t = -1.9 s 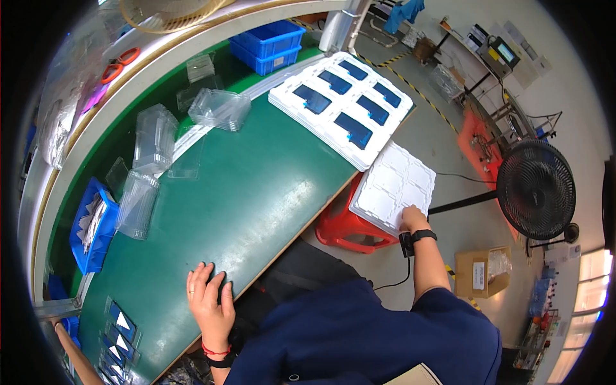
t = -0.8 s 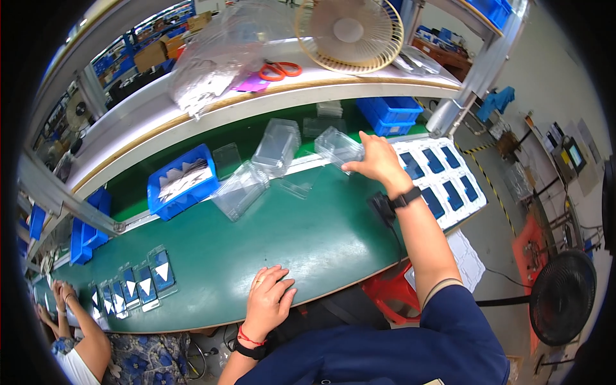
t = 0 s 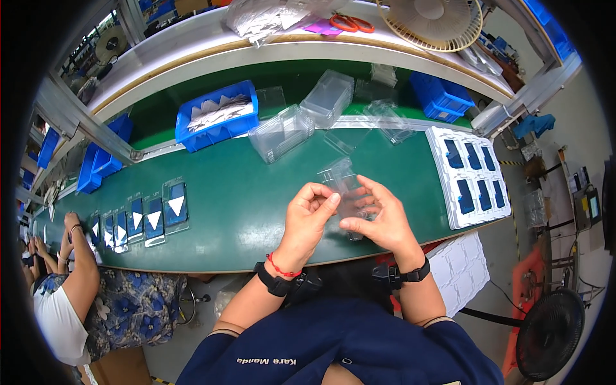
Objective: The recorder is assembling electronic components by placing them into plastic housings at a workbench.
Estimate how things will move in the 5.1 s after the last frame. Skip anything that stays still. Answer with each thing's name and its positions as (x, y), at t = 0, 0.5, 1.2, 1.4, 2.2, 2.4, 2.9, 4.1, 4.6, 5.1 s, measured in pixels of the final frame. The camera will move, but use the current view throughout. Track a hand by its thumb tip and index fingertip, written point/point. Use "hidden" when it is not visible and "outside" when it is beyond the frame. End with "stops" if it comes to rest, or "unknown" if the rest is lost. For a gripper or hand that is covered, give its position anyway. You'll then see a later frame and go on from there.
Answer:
clear plastic housing: hidden hidden hidden hidden hidden (384, 117) (271, 185) (245, 197) stops
clear plastic housing: (343, 193) (346, 209) (335, 211) (326, 211) stops
clear plastic housing: hidden hidden hidden (371, 198) (395, 200) stops
clear plastic housing: hidden hidden (405, 192) (405, 192) (405, 192) (405, 192) (405, 192) (421, 196) stops
left hand: (336, 197)/(333, 195) (337, 205)/(334, 205) (319, 201)/(319, 204) (310, 202)/(312, 205) (274, 209)/(265, 194) (275, 211)/(264, 194) (265, 200)/(236, 181) (283, 242)/(266, 217) (271, 241)/(258, 221) (266, 236)/(255, 222)
right hand: (342, 224)/(359, 179) (347, 220)/(364, 187) (345, 206)/(352, 178) (358, 202)/(381, 170) (379, 135)/(396, 113) (389, 132)/(406, 110) (298, 194)/(298, 168) (432, 224)/(423, 215) (492, 197)/(498, 195) (487, 187)/(497, 185)

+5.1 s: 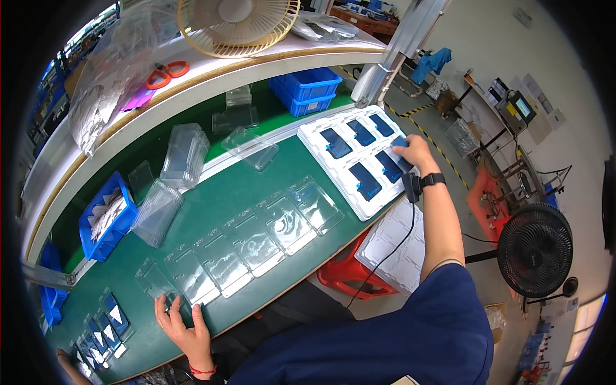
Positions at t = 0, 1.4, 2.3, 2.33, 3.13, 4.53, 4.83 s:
dark blue flat component: (400, 149) (378, 118) (353, 112) (349, 113) (341, 136) (160, 292) (160, 292)
dark blue flat component: (389, 167) hidden hidden hidden hidden (160, 324) (189, 276)
dark blue flat component: (365, 181) hidden hidden hidden hidden (153, 333) (166, 320)
dark blue flat component: (381, 125) hidden hidden hidden hidden (155, 332) (165, 319)
dark blue flat component: (361, 133) (361, 133) (361, 133) (361, 133) hidden (163, 324) (175, 311)
dark blue flat component: (336, 142) (336, 142) (336, 142) (336, 142) (339, 154) (156, 333) (167, 318)
left hand: (193, 309)/(178, 302) (181, 316)/(176, 314) (181, 320)/(180, 319) (182, 320)/(180, 319) (188, 319)/(187, 317) (178, 336)/(168, 319) (189, 329)/(179, 307)
right hand: (394, 152)/(405, 144) (370, 123)/(383, 120) (345, 128)/(358, 119) (342, 129)/(356, 119) (329, 136)/(336, 117) (174, 288)/(172, 269) (191, 269)/(196, 264)

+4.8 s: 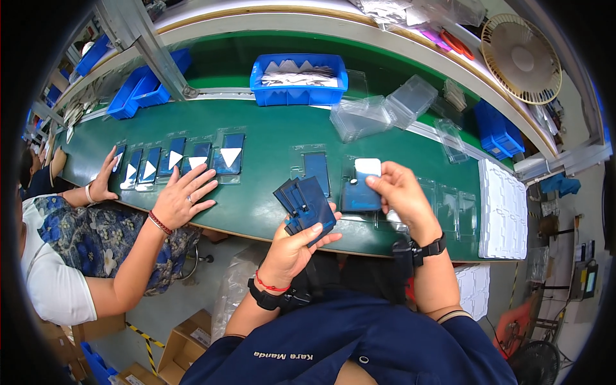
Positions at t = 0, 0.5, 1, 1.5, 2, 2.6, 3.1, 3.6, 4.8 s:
clear plastic housing: (424, 200) (424, 200) (424, 200) (424, 200) (424, 200) (424, 200) (424, 200) (424, 200) (434, 208)
dark blue flat component: (314, 202) (342, 198) (405, 198) (389, 191) (377, 190) stops
dark blue flat component: (299, 200) (341, 200) (378, 202) (400, 204) (444, 203) stops
dark blue flat component: (291, 200) (314, 199) (330, 198) (347, 196) (371, 206) (447, 206) (436, 210) stops
dark blue flat component: (283, 200) (316, 196) (332, 194) (346, 192) (369, 195) (397, 206) (434, 223) (466, 216) (450, 205)
left hand: (318, 227)/(320, 202) (350, 228)/(351, 207) (358, 225)/(359, 201) (369, 221)/(367, 197) (384, 227)/(385, 203) (403, 224)/(400, 202) (423, 238)/(426, 198) (406, 230)/(416, 216) (395, 248)/(397, 234)
right hand: (363, 183)/(368, 183) (363, 206)/(366, 205) (411, 208)/(417, 200) (391, 213)/(403, 201) (431, 205)/(433, 206) (450, 208)/(451, 213) (432, 226)/(434, 217) (466, 219)/(474, 210) (407, 231)/(410, 214)

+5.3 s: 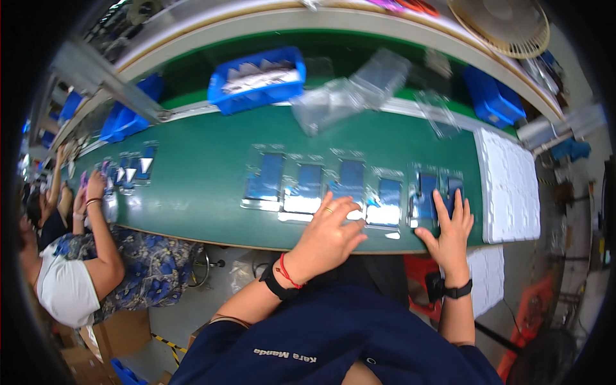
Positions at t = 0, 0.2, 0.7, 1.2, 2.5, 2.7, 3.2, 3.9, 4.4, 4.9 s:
bunch of white paper triangles: hidden hidden hidden (249, 71) (235, 81) (237, 75) (257, 160) (246, 203) (266, 210) (298, 215)
left hand: (359, 239)/(361, 223) (304, 194)/(303, 174) (256, 92)/(262, 81) (245, 70)/(245, 70) (234, 71)/(225, 80) (233, 65)/(235, 68) (255, 150)/(255, 141) (247, 201)/(244, 187) (273, 214)/(265, 181) (303, 218)/(297, 177)
right hand: (415, 232)/(436, 195) (401, 231)/(424, 196) (396, 229)/(420, 195) unknown

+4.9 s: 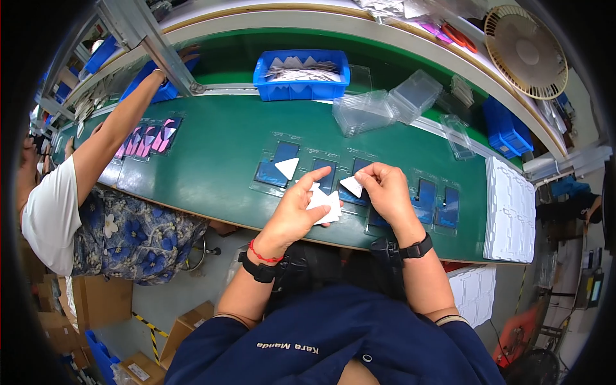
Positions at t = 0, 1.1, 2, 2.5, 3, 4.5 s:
clear plastic housing: (448, 206) (448, 206) (448, 206) (448, 206) (450, 205) (337, 178)
dark blue flat component: (449, 207) (449, 207) (449, 207) (449, 207) (451, 204) (338, 178)
bunch of white paper triangles: (324, 205) (352, 207) (373, 214) (302, 103) hidden hidden
white paper triangle: (352, 185) hidden (225, 156) stops
white paper triangle: hidden (397, 206) (261, 159) stops
white paper triangle: hidden hidden hidden (451, 210) (452, 211) (333, 180)
left hand: (330, 209)/(328, 170) (361, 213)/(361, 185) (383, 219)/(386, 199) (310, 100)/(312, 91) (305, 102)/(297, 79) (381, 255)/(388, 239)
right hand: (358, 176)/(360, 178) (409, 203)/(409, 185) (385, 222)/(389, 223) (451, 221)/(456, 214) (423, 237)/(438, 204) (486, 197)/(489, 195)

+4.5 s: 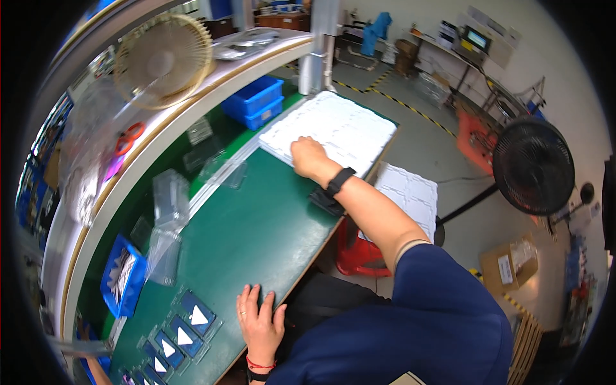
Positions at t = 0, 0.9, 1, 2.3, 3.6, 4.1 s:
white molded tray: (332, 133) (407, 208) (406, 210) (381, 225) stops
clear plastic housing: (223, 171) (223, 171) (223, 171) (223, 171) (252, 242) (246, 239)
left hand: (282, 309)/(270, 297) (273, 312)/(260, 302) (273, 312)/(261, 302) (289, 265)/(282, 250) (240, 235)/(243, 238) (235, 233)/(237, 236)
right hand: (298, 160)/(299, 154) (402, 232)/(395, 219) (400, 235)/(393, 222) (315, 174)/(314, 161) (256, 246)/(251, 212) (255, 230)/(257, 194)

